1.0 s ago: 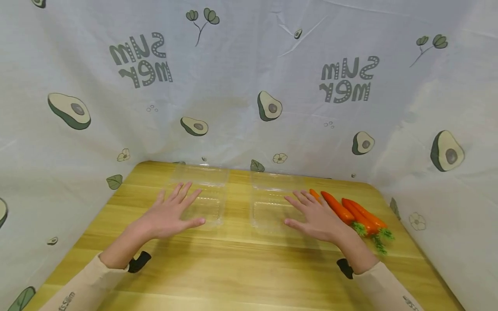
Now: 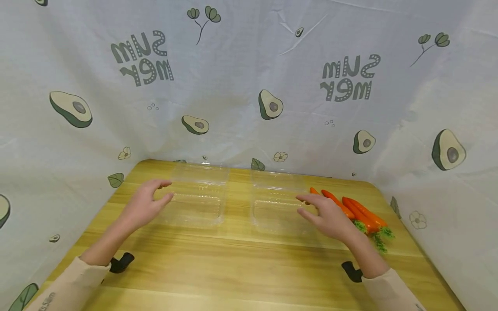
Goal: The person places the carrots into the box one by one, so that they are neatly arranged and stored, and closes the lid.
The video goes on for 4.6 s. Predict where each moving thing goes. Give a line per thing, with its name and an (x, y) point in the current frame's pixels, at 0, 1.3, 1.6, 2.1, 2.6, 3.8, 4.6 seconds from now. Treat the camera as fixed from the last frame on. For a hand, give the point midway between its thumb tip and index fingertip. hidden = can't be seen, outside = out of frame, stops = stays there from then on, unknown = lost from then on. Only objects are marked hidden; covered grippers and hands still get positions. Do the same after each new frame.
light orange carrot: (314, 192) (314, 192) (314, 192) (314, 192) (314, 192) (324, 208) (324, 208)
left hand: (180, 189) (165, 201) stops
right hand: (306, 206) (333, 201) (339, 201) (346, 203) (343, 209) (342, 215) (342, 217)

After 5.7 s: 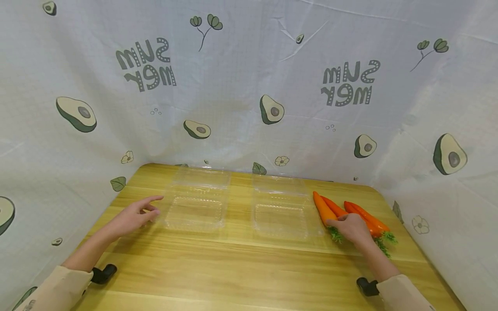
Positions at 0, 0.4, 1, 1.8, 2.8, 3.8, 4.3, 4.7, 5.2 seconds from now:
light orange carrot: (324, 210) (323, 210) (325, 209) (327, 200) (318, 185) (292, 178) (274, 178) (260, 179) (247, 179)
right hand: (343, 223) (343, 223) (347, 221) (350, 210) (339, 196) (313, 187) (296, 186) (283, 186) (269, 186)

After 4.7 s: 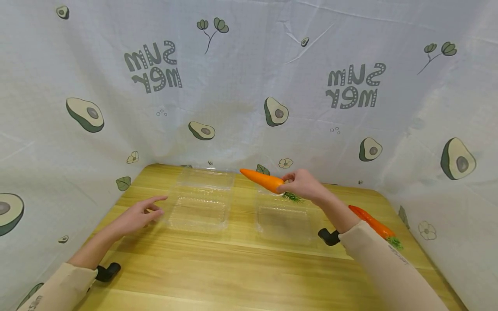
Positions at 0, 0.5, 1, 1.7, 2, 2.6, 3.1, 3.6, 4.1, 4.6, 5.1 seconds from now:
light orange carrot: (264, 181) (250, 181) (238, 182) (223, 186) (217, 189) (206, 194) (200, 196) (197, 199) stops
right hand: (287, 188) (272, 188) (260, 189) (246, 191) (240, 193) (226, 198) (221, 199) (220, 204) (223, 204) stops

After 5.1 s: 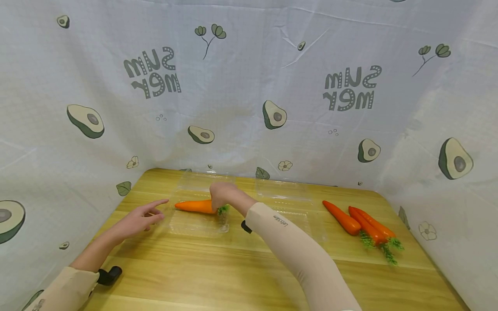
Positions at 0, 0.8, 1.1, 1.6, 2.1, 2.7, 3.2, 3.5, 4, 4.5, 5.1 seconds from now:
right hand: (225, 208) (222, 205) (225, 200) (238, 199) (260, 200) (282, 199) (301, 200) (312, 200) (324, 200) (336, 204) (349, 208)

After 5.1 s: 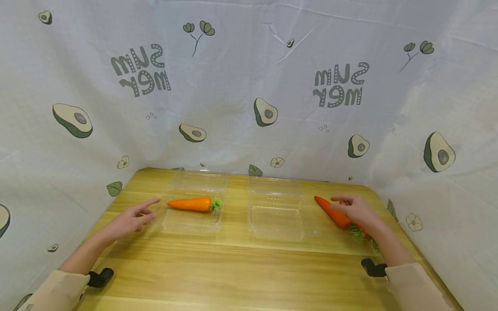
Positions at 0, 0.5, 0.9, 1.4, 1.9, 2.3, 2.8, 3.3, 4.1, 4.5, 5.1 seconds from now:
red-orange carrot: (334, 213) (334, 213) (334, 213) (334, 213) (332, 212) (329, 213) (328, 214) (328, 214) (328, 211) (328, 207) (323, 196)
right hand: (339, 203) (349, 208) (351, 213) (353, 216) (354, 219) (351, 220) (348, 221) (348, 222) (348, 219) (349, 215) (345, 206)

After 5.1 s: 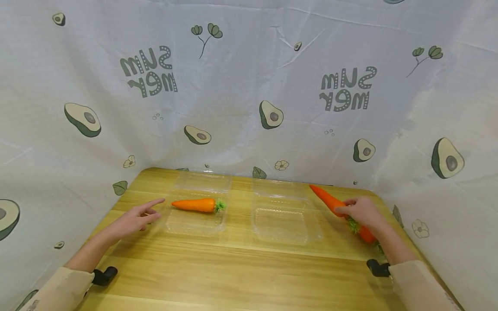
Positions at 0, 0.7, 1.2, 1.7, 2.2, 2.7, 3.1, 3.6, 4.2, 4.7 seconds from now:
red-orange carrot: (329, 200) (316, 191) (302, 187) (289, 185) (274, 184) (261, 184) (250, 186) (236, 190) (217, 197) (201, 203)
right hand: (350, 210) (336, 199) (322, 195) (309, 192) (294, 192) (282, 191) (270, 191) (256, 194) (238, 200) (223, 204)

